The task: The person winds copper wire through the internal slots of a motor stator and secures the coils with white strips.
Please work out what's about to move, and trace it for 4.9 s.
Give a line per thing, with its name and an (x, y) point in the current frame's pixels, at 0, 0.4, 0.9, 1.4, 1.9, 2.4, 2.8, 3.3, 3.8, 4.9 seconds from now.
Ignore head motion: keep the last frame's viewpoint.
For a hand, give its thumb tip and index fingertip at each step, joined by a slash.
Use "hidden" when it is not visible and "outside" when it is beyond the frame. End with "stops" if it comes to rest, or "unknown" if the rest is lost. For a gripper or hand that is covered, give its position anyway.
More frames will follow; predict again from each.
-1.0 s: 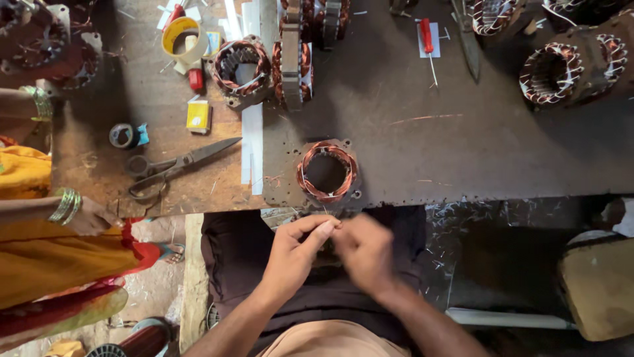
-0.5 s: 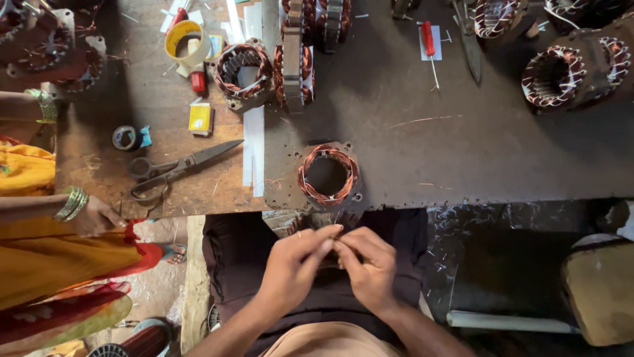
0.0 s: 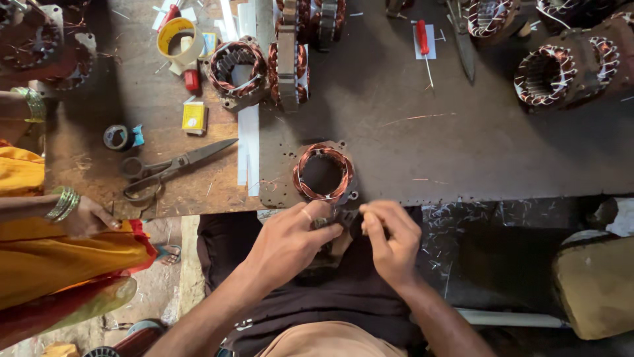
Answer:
copper-wound motor stator: (323, 174) (323, 174) (320, 179) (309, 175) stops
thin copper lead wire: (347, 211) (327, 221) (342, 212) (334, 256) (336, 218) (336, 233) (342, 248) (328, 236) (334, 227) (328, 257)
left hand: (322, 241)/(338, 230) (306, 244)/(291, 210) (341, 228)/(353, 222) (320, 214)/(343, 215) (306, 217)/(327, 213) (332, 245)/(337, 253) (328, 232)/(334, 218) (326, 232)/(335, 219) (312, 255)/(332, 225) (288, 229)/(285, 212)
right hand: (367, 215)/(363, 210) (342, 228)/(342, 211) (338, 192)/(344, 177) (347, 272)/(348, 268) (377, 221)/(369, 234) (352, 244)/(350, 226) (346, 265)/(349, 258) (325, 256)/(328, 250) (339, 239)/(338, 233) (352, 211)/(375, 173)

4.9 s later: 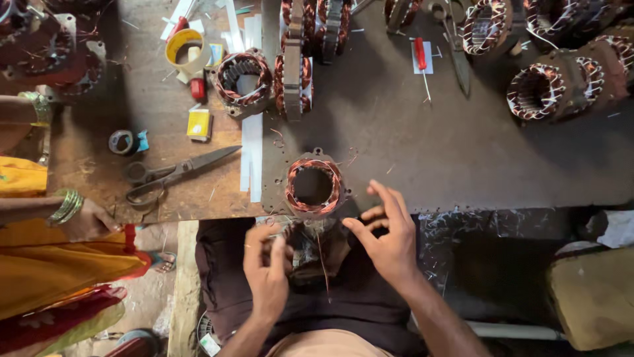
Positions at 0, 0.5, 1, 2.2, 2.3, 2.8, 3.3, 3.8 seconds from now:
thin copper lead wire: (324, 266) (321, 259) (323, 232) (335, 231) (326, 230) (321, 241) (323, 237) (306, 245)
left hand: (285, 238)/(283, 221) (302, 227)/(325, 227) (327, 244)/(338, 246) (317, 241)/(321, 234) (319, 236)/(325, 232) (313, 249)/(321, 232) (306, 252)/(319, 242) (283, 245)/(289, 243)
right hand: (348, 220)/(371, 183) (340, 272)/(339, 268) (309, 217)/(310, 206) (364, 224)/(363, 220) (328, 232)/(333, 233) (324, 251)/(322, 245) (340, 239)/(329, 240) (327, 241)/(316, 248)

